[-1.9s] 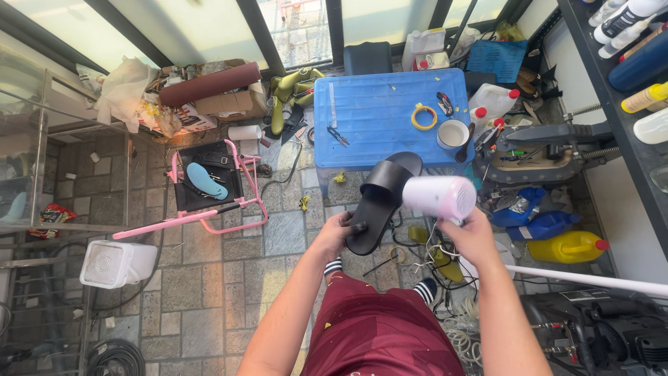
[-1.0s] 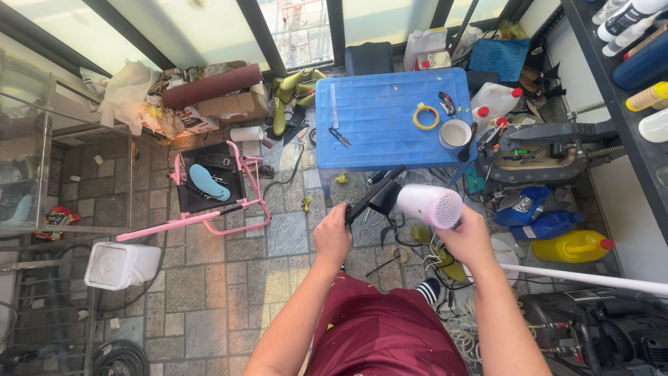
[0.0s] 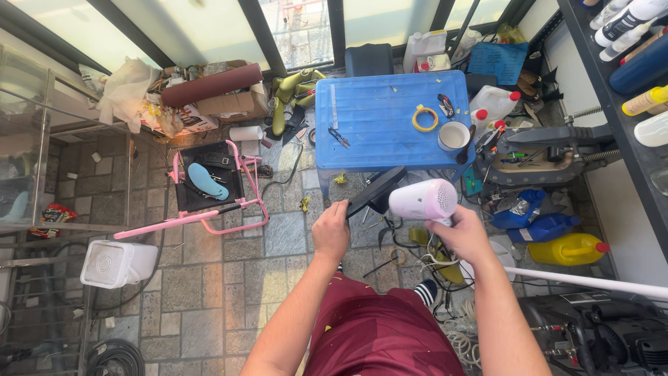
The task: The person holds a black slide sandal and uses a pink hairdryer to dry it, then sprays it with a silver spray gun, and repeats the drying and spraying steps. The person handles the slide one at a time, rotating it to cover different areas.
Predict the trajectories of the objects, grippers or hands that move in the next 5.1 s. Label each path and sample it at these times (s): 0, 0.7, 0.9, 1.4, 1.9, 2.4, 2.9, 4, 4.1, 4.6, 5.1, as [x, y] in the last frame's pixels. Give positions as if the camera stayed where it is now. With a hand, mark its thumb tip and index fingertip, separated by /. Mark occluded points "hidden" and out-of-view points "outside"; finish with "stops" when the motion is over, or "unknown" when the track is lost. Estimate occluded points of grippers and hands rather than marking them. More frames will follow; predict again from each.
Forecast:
black slide sandal: [376, 191] [375, 207] [378, 213] [379, 218] [380, 221] [377, 208] [376, 219] [378, 219] [380, 215] [380, 205] [382, 206]
pink hairdryer: [425, 201] [433, 188] [427, 198] [437, 186] [439, 186] [425, 199] [427, 201] [445, 198] [451, 196] [436, 210] [445, 209]
left hand: [342, 217]/[346, 201] [355, 229]/[345, 214] [363, 233]/[354, 218] [366, 231]/[365, 228] [366, 237]/[359, 227] [355, 228]/[350, 211] [357, 233]/[352, 216] [357, 230]/[358, 222] [358, 227]/[362, 225] stops
right hand: [427, 222]/[428, 209] [432, 214]/[437, 198] [429, 220]/[430, 203] [437, 208]/[438, 196] [439, 208]/[440, 200] [428, 219]/[430, 208] [428, 218]/[431, 210] [442, 219]/[446, 209] [445, 217]/[450, 205] [435, 235]/[441, 217] [447, 229]/[452, 210]

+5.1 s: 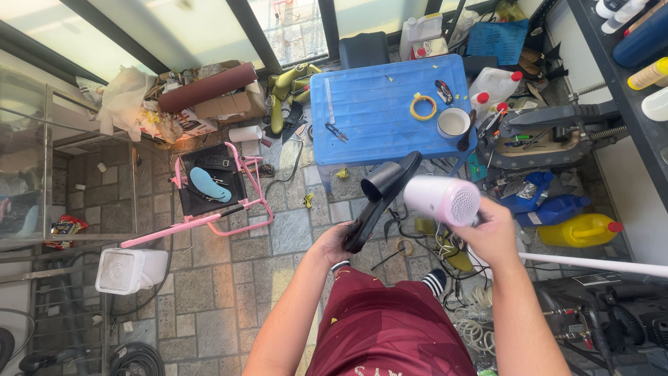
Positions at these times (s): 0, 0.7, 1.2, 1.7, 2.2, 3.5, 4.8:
pink hairdryer: [443, 201] [434, 187] [417, 187] [448, 195] [459, 195] [439, 183] [445, 185]
left hand: [356, 221]/[364, 223] [355, 224]/[348, 208] [351, 224]/[346, 206] [363, 226]/[360, 217] [364, 222]/[370, 221] [354, 220]/[346, 205] [358, 217]/[357, 196]
right hand: [446, 220]/[450, 201] [444, 213]/[443, 192] [429, 212]/[428, 195] [454, 217]/[455, 206] [457, 219]/[464, 202] [443, 208]/[447, 198] [445, 207]/[452, 199]

